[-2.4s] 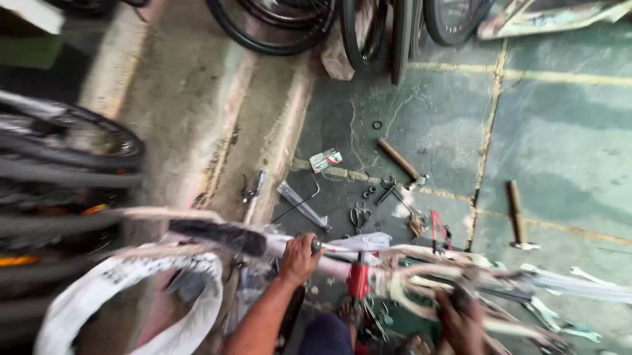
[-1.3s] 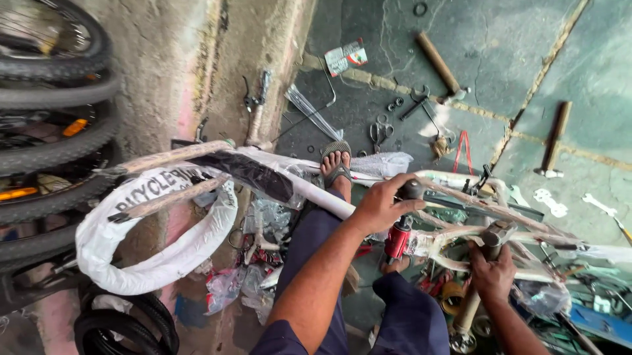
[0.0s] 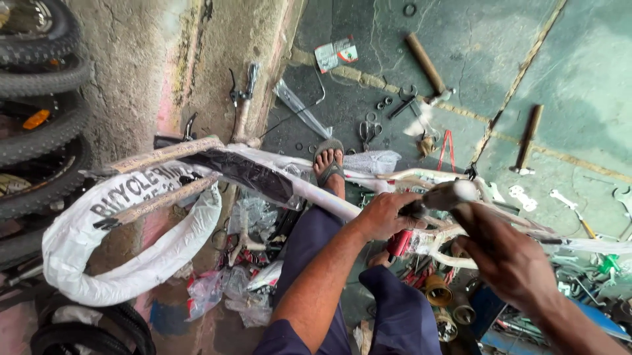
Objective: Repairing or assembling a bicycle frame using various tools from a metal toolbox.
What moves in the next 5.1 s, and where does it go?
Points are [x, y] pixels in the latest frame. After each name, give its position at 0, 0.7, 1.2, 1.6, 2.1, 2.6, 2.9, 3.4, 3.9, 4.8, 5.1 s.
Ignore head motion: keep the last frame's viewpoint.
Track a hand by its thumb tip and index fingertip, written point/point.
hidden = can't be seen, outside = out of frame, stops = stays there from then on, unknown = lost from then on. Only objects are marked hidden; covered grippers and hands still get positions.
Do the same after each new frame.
heavy hammer with wooden handle: [464, 212] [450, 211] [474, 210] [467, 212] [498, 251] [515, 255] [560, 236] [489, 235] [554, 228] [473, 169] [462, 159]
short dark metal punch: [412, 210] [411, 210] [414, 210] [411, 204] [436, 212] [439, 213] [442, 215] [436, 222] [414, 193] stops
left hand: [424, 228]/[420, 202] [424, 229]/[421, 206] [424, 230]/[422, 205] [421, 225]/[416, 196] [447, 231]/[443, 203] [449, 234]/[445, 205] [452, 237]/[448, 210] [445, 240]/[443, 216] [426, 204]/[414, 184] stops
right hand: [460, 245]/[468, 212] [459, 229]/[462, 206] [459, 244]/[469, 211] [454, 249]/[469, 209] [484, 277]/[509, 246] [502, 276]/[529, 247] [531, 255]/[569, 222] [503, 248]/[538, 218] [547, 251]/[585, 218] [466, 198]/[488, 144] [457, 191]/[477, 138]

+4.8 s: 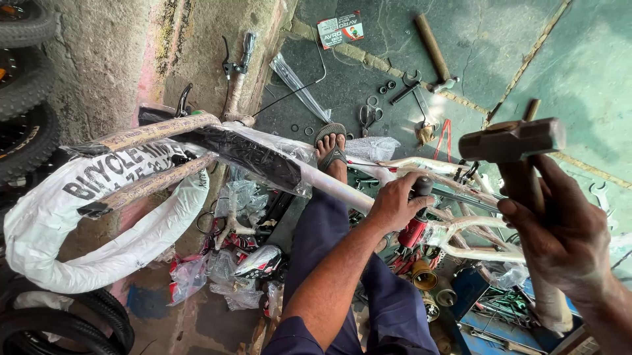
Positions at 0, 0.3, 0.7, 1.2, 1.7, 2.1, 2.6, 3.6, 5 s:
heavy hammer with wooden handle: [518, 173] [510, 162] [503, 150] [493, 148] [489, 135] [486, 142] [487, 177] [564, 230] [476, 222]
short dark metal punch: [422, 187] [420, 188] [419, 189] [419, 191] [419, 193] [418, 192] [421, 192] [433, 205] [418, 213]
left hand: [434, 199]/[424, 177] [433, 200]/[423, 177] [432, 202]/[423, 179] [432, 204]/[422, 181] [431, 208]/[422, 187] [429, 208]/[421, 186] [436, 208]/[426, 186] [440, 219]/[436, 193] [427, 221]/[423, 203]
right hand: [507, 203]/[539, 148] [499, 195]/[531, 140] [491, 186]/[515, 126] [483, 183]/[499, 129] [474, 193]/[466, 151] [474, 175]/[469, 138] [482, 210]/[490, 169] [538, 252]/[557, 226] [471, 251]/[480, 217]

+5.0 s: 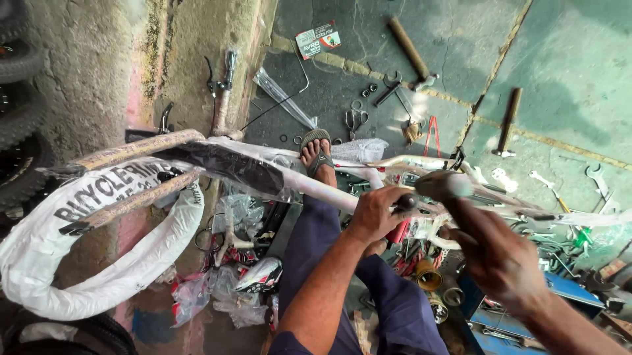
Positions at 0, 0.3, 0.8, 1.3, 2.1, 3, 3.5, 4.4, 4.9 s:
heavy hammer with wooden handle: [456, 203] [435, 202] [451, 208] [470, 228] [489, 190] [456, 185] [463, 195] [496, 215] [504, 213]
short dark metal punch: [405, 203] [398, 196] [397, 195] [401, 187] [403, 189] [400, 192] [396, 189] [413, 193] [414, 194]
left hand: [415, 210]/[409, 192] [411, 204]/[405, 185] [409, 204]/[400, 186] [415, 200]/[402, 180] [415, 203]/[405, 184] [411, 204]/[403, 187] [412, 201]/[401, 183] [424, 210]/[414, 185] [424, 213]/[415, 188]
right hand: [456, 233]/[459, 198] [451, 229]/[442, 201] [447, 240]/[457, 202] [466, 255]/[482, 219] [483, 219]/[504, 178] [449, 219]/[448, 183] [462, 223]/[476, 185] [489, 242]/[510, 207] [496, 241]/[518, 206]

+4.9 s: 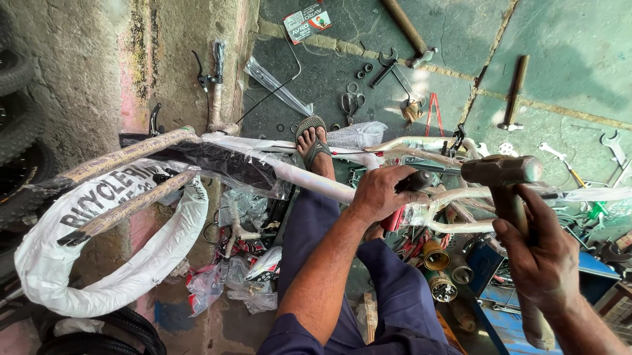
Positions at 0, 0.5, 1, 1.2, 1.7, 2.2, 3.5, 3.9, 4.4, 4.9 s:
heavy hammer with wooden handle: [507, 197] [551, 184] [602, 196] [469, 202] [484, 189] [505, 193] [481, 223] [482, 220] [474, 204] [469, 196]
short dark metal punch: [415, 181] [419, 186] [416, 190] [410, 193] [407, 186] [408, 188] [408, 176] [390, 154] [399, 171] [395, 169]
left hand: [425, 200]/[415, 175] [427, 203]/[420, 176] [423, 201]/[416, 181] [422, 200]/[416, 181] [419, 200]/[412, 180] [419, 198]/[410, 179] [420, 187]/[409, 168] [409, 166]/[396, 157] [411, 184]/[401, 163] [404, 184]/[400, 161]
right hand: [499, 227]/[521, 189] [539, 217]/[569, 174] [555, 229]/[550, 222] [480, 222]/[490, 197] [479, 220]/[491, 188] [480, 230]/[498, 196] [479, 250]/[496, 214] [478, 248]/[494, 212] [469, 231]/[487, 195] [465, 222]/[483, 186]

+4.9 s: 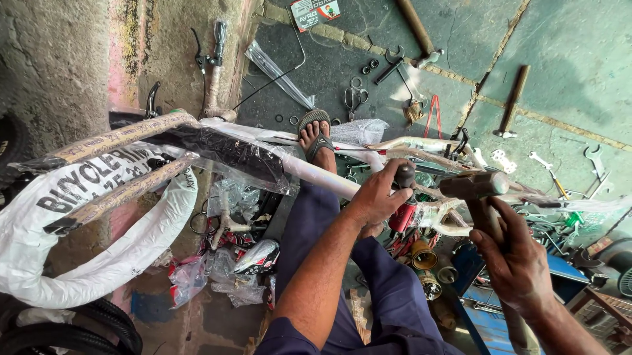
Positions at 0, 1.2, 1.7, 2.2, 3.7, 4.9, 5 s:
heavy hammer with wooden handle: [482, 210] [453, 171] [452, 175] [458, 176] [509, 215] [560, 209] [617, 231]
short dark metal punch: [404, 177] [403, 180] [401, 186] [398, 180] [422, 189] [422, 198] [420, 195]
left hand: [413, 192]/[410, 169] [412, 195]/[405, 172] [409, 197]/[406, 179] [411, 194]/[405, 174] [424, 202]/[421, 178] [423, 205]/[425, 186] [423, 205]/[423, 188]
right hand: [476, 237]/[496, 202] [459, 219]/[451, 179] [451, 207]/[437, 166] [460, 210]/[473, 172] [505, 244]/[528, 207] [520, 241]/[529, 228] [564, 241]/[557, 245]

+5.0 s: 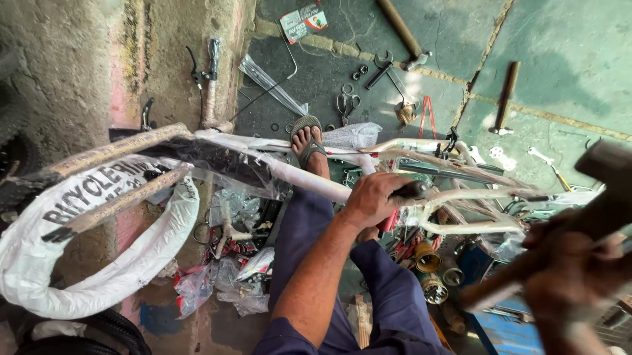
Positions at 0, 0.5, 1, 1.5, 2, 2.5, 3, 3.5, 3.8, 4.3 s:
heavy hammer with wooden handle: [597, 212] [496, 207] [438, 186] [447, 190] [473, 222] [473, 215] [470, 207] [468, 202] [510, 158] [454, 138]
short dark metal punch: [410, 190] [406, 189] [400, 187] [393, 177] [400, 175] [390, 165] [392, 169] [396, 171] [394, 169] [367, 172]
left hand: [413, 200]/[412, 183] [409, 200]/[407, 180] [408, 198]/[404, 176] [405, 190]/[395, 170] [409, 185]/[401, 167] [405, 172]/[396, 153] [410, 181]/[394, 163] [412, 183]/[396, 167] [409, 182]/[393, 165] [383, 167]/[374, 172]
right hand: [547, 225]/[542, 230] [478, 241]/[481, 221] [460, 224]/[461, 193] [442, 224]/[447, 184] [473, 249]/[486, 213] [471, 241]/[486, 205] [468, 233]/[484, 199] [470, 228]/[484, 191] [488, 199]/[502, 172] [454, 186]/[459, 138]

